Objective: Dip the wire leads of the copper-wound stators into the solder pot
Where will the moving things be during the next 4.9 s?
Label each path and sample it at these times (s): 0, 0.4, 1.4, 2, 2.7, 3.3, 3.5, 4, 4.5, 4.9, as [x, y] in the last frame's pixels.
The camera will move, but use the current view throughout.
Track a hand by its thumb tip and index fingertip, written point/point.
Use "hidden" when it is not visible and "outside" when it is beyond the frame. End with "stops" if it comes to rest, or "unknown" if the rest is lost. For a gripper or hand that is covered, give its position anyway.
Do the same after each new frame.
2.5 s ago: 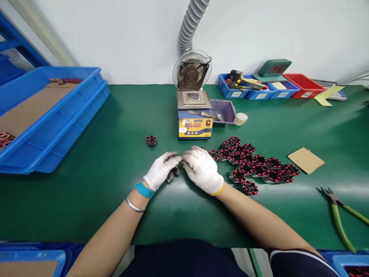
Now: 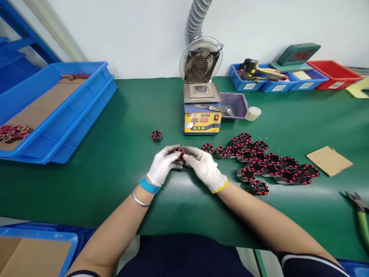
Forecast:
black stator with red windings: [180, 155] [183, 154] [185, 149] [183, 150] [183, 151] [190, 147] [198, 126] [205, 72] [201, 77] [198, 76]
left hand: [181, 153]/[180, 146] [185, 158]/[180, 163] [186, 160]/[187, 152] [186, 154]/[180, 162] [154, 141]/[159, 154] [167, 151]/[164, 157] [176, 149]/[175, 155] [185, 154]/[186, 154] [185, 156]/[187, 155] [185, 152]/[184, 147]
right hand: [182, 155]/[181, 147] [184, 156]/[186, 145] [188, 150]/[187, 140] [183, 153]/[183, 143] [183, 154]/[186, 141] [189, 153]/[192, 138] [197, 131]/[201, 117] [204, 80]/[204, 70] [203, 83]/[202, 77] [197, 79]/[199, 71]

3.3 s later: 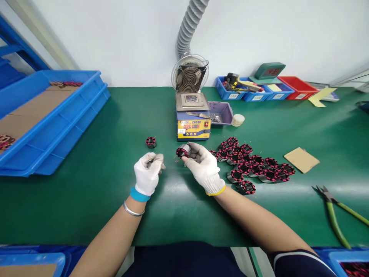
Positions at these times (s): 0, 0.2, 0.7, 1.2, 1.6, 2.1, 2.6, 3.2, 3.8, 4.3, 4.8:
black stator with red windings: [183, 152] [190, 132] [194, 83] [190, 87] [187, 86] [158, 146] [178, 119] [192, 93] [192, 94] [191, 128] hidden
black stator with red windings: [151, 142] [151, 142] [151, 142] [151, 142] [151, 142] [151, 142] [151, 142] [157, 144] [157, 145] [160, 148] [168, 152]
left hand: [162, 156]/[159, 163] [170, 155]/[170, 161] [179, 159]/[180, 159] [179, 161]/[181, 160] [179, 157]/[178, 152] [164, 152]/[153, 140] [161, 146]/[141, 133] [164, 151]/[158, 141] [164, 150]/[156, 141] [163, 150]/[154, 140] [172, 156]/[167, 145]
right hand: [183, 158]/[185, 144] [190, 136]/[193, 124] [194, 90]/[194, 82] [194, 93]/[192, 87] [188, 90]/[190, 82] [158, 144]/[156, 142] [178, 121]/[177, 114] [190, 95]/[194, 91] [191, 96]/[194, 93] [191, 128]/[188, 122] [190, 163]/[187, 146]

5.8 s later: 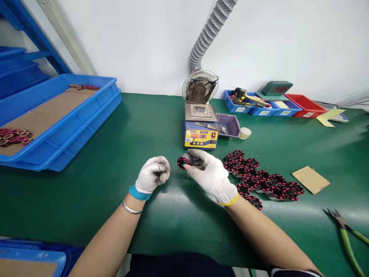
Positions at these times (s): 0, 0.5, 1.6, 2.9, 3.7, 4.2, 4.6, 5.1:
black stator with red windings: [184, 162] [183, 162] [203, 98] [170, 147] [200, 106] [203, 103] stops
left hand: [166, 163]/[167, 169] [149, 154]/[152, 164] [182, 160]/[179, 161] [175, 159]/[166, 144] [181, 161]/[171, 148] stops
right hand: [184, 165]/[185, 152] [184, 165]/[185, 153] [203, 102]/[205, 96] [168, 144]/[171, 134] [200, 108]/[203, 103] [201, 106]/[206, 100] stops

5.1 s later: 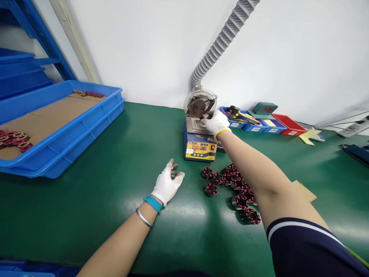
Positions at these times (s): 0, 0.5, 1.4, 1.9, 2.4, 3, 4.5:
black stator with red windings: [205, 117] [197, 172] hidden hidden hidden hidden hidden
bunch of black and red stators: [243, 191] [243, 191] [243, 191] [243, 191] [243, 191] [254, 185] [251, 182]
right hand: [202, 119]/[206, 115] [198, 168]/[192, 165] unknown

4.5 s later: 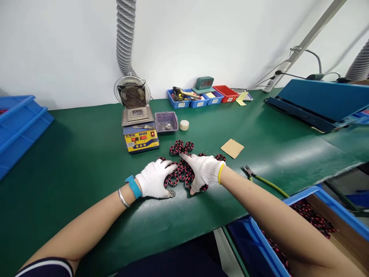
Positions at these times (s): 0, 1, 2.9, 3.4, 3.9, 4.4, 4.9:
bunch of black and red stators: [182, 173] [177, 174] [166, 159] [291, 201] outside [304, 251] [302, 245]
left hand: [173, 194]/[177, 166] [178, 187]/[175, 170] [166, 170]/[158, 163] [272, 204]/[267, 181] outside/[311, 261] [283, 258]/[289, 235] [300, 243]/[291, 227]
right hand: [194, 196]/[180, 153] [181, 188]/[184, 163] [170, 162]/[169, 157] [275, 211]/[287, 189] outside/[325, 276] [286, 248]/[295, 246] [283, 249]/[292, 244]

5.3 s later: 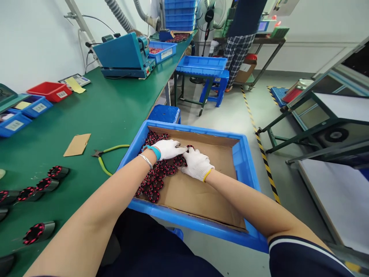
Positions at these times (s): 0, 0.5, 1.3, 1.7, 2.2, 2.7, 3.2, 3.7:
bunch of black and red stators: [180, 158] [171, 161] [160, 157] stops
left hand: [185, 149]/[179, 146] [159, 158]/[158, 154] [155, 189]/[150, 181] stops
right hand: [176, 167]/[183, 154] [177, 171]/[182, 162] [185, 155]/[178, 147] [187, 153]/[183, 141] [183, 147]/[181, 142] [179, 140]/[176, 136] [188, 150]/[193, 140] [190, 152]/[193, 136]

